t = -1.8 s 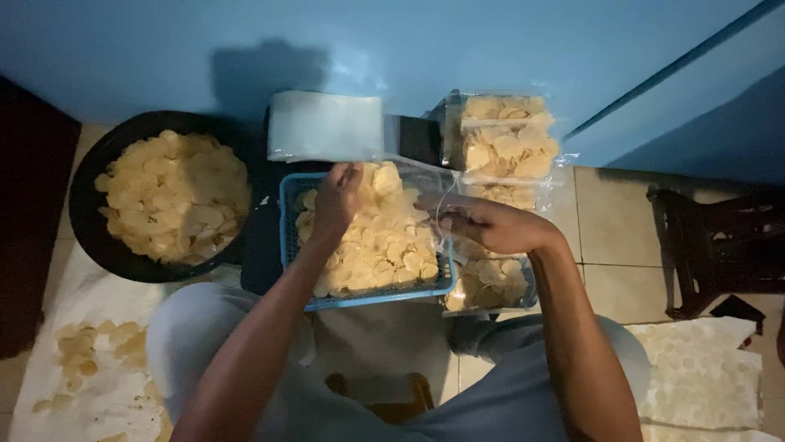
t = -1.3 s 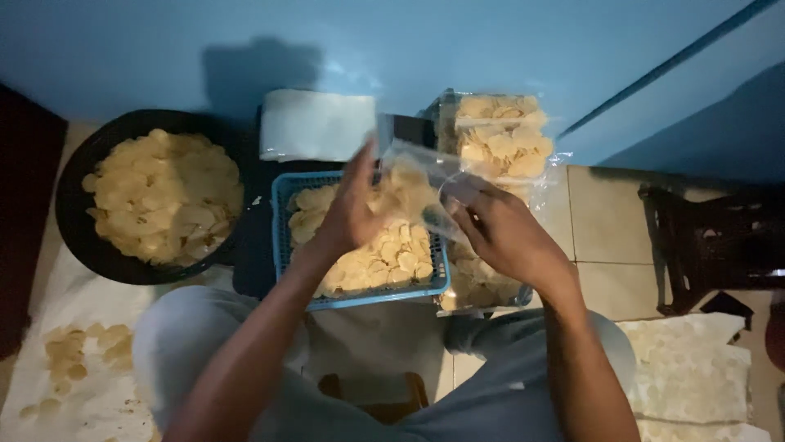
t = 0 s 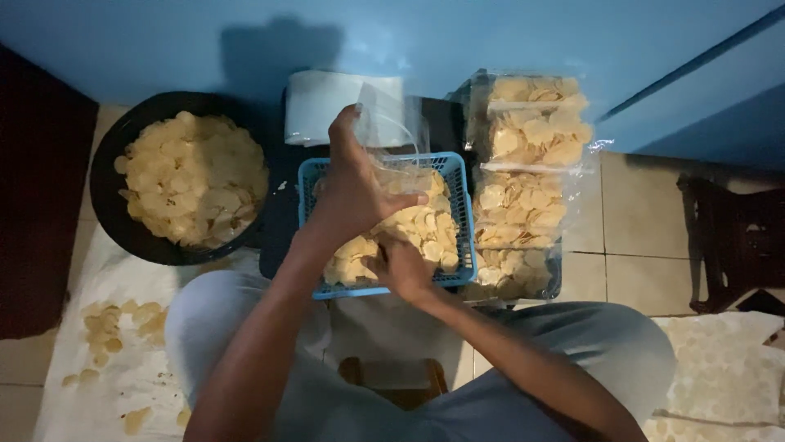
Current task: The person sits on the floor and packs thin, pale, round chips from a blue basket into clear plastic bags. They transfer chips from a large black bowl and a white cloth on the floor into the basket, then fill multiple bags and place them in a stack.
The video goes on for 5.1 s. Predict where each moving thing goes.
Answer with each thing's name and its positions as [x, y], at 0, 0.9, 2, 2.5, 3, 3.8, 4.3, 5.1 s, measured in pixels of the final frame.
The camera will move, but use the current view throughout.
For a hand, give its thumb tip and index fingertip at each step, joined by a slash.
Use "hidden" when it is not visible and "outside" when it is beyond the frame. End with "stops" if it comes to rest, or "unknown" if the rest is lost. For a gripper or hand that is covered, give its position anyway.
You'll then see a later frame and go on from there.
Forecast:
clear plastic bag: [392, 157] [399, 170] [408, 176] [409, 182] [423, 188] [382, 147] [385, 153] [412, 178]
handful of pale chips: hidden hidden [424, 221] [461, 177] [445, 163] hidden hidden hidden
left hand: [428, 199]/[354, 106] [424, 208]/[372, 132] [428, 215]/[380, 130] [424, 219]/[383, 131] [431, 228]/[406, 135] [413, 180]/[346, 103] [405, 185]/[345, 109] [423, 207]/[382, 121]
right hand: [366, 259]/[374, 242] [423, 217]/[424, 214] [405, 241]/[411, 232] [455, 187]/[466, 171] [452, 174]/[445, 151] [470, 195]/[472, 199] [447, 227]/[451, 230] [420, 252]/[419, 243]

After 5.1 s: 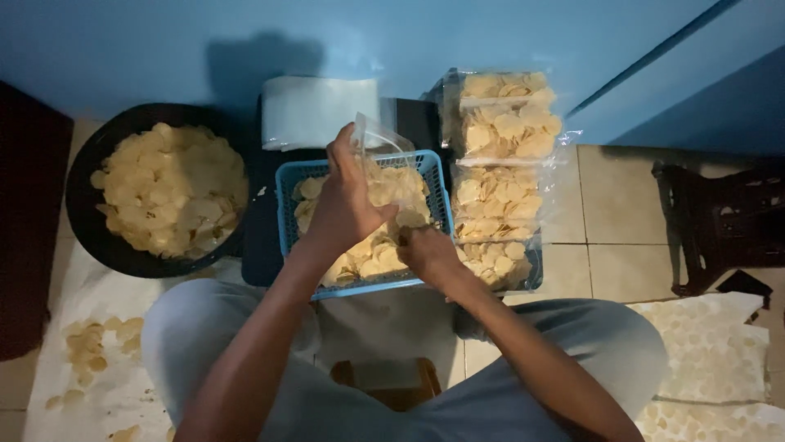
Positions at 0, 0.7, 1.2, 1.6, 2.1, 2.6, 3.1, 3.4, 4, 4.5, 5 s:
clear plastic bag: [385, 174] [381, 172] [394, 176] [364, 147] [354, 148] [360, 151] [384, 178] [393, 182] [368, 155] [354, 151] [357, 149]
handful of pale chips: [406, 233] [436, 167] [403, 157] [370, 166] hidden hidden hidden hidden hidden hidden hidden
handful of pale chips: hidden hidden hidden hidden hidden hidden [441, 135] [421, 143] hidden hidden hidden
left hand: [398, 203]/[351, 120] [396, 205]/[351, 123] [404, 212]/[371, 130] [401, 193]/[343, 116] [382, 175]/[307, 105] [392, 188]/[316, 112] [396, 212]/[352, 131] [403, 211]/[364, 133] [399, 189]/[330, 123] [382, 177]/[313, 117] [378, 178]/[309, 117]
right hand: [402, 249]/[401, 241] [441, 183]/[448, 174] [414, 170]/[416, 140] [471, 132]/[450, 123] [428, 197]/[435, 194] [403, 190]/[412, 193] [432, 150]/[448, 145] [418, 159]/[431, 126] [459, 130]/[441, 121] [432, 196]/[434, 201] [406, 194]/[413, 193]

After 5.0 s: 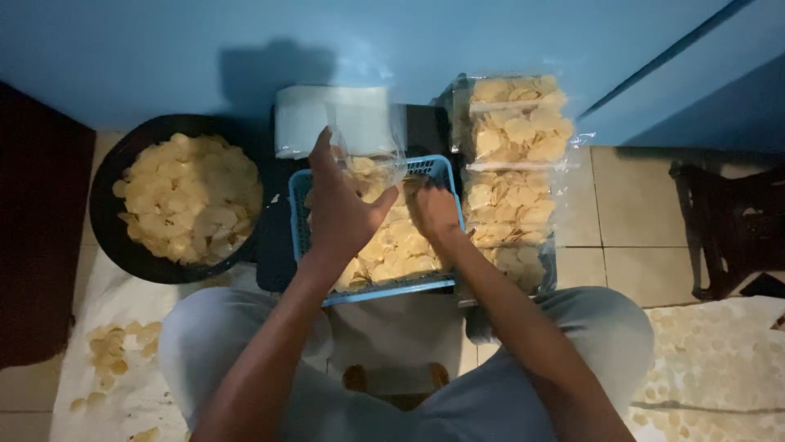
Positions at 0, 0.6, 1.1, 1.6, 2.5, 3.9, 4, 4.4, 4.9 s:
clear plastic bag: [369, 156] [378, 163] [381, 172] [383, 174] [404, 188] [367, 156] [368, 156] [373, 154] [379, 161]
left hand: [390, 185]/[322, 126] [397, 196]/[335, 127] [398, 212]/[348, 138] [404, 209]/[353, 135] [417, 214]/[376, 138] [392, 185]/[326, 126] [393, 187]/[327, 127] [394, 191]/[334, 127] [393, 195]/[341, 132]
right hand: [417, 199]/[424, 198] [411, 212]/[420, 211] [404, 227]/[408, 219] [394, 211]/[405, 205] [434, 146]/[424, 141] [424, 207]/[423, 202] [425, 201]/[428, 189] [412, 206]/[415, 200] [414, 213]/[427, 212]

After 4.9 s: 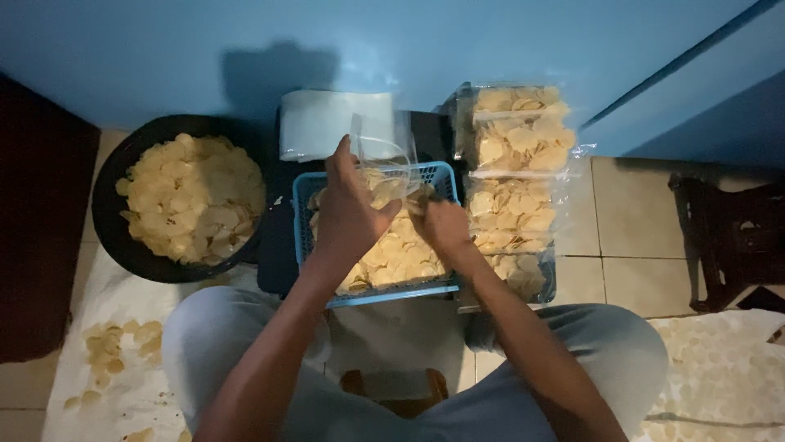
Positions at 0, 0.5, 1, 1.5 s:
clear plastic bag: [381, 167] [393, 182] [411, 201] [420, 206]
handful of pale chips: [421, 200] [459, 138] [428, 188] [430, 194]
left hand: [394, 201]/[345, 137] [402, 213]/[357, 147] [412, 231]/[383, 158] [418, 234]/[396, 162]
right hand: [413, 219]/[427, 218] [465, 160]/[471, 161] [449, 202]/[455, 193] [437, 204]/[449, 206]

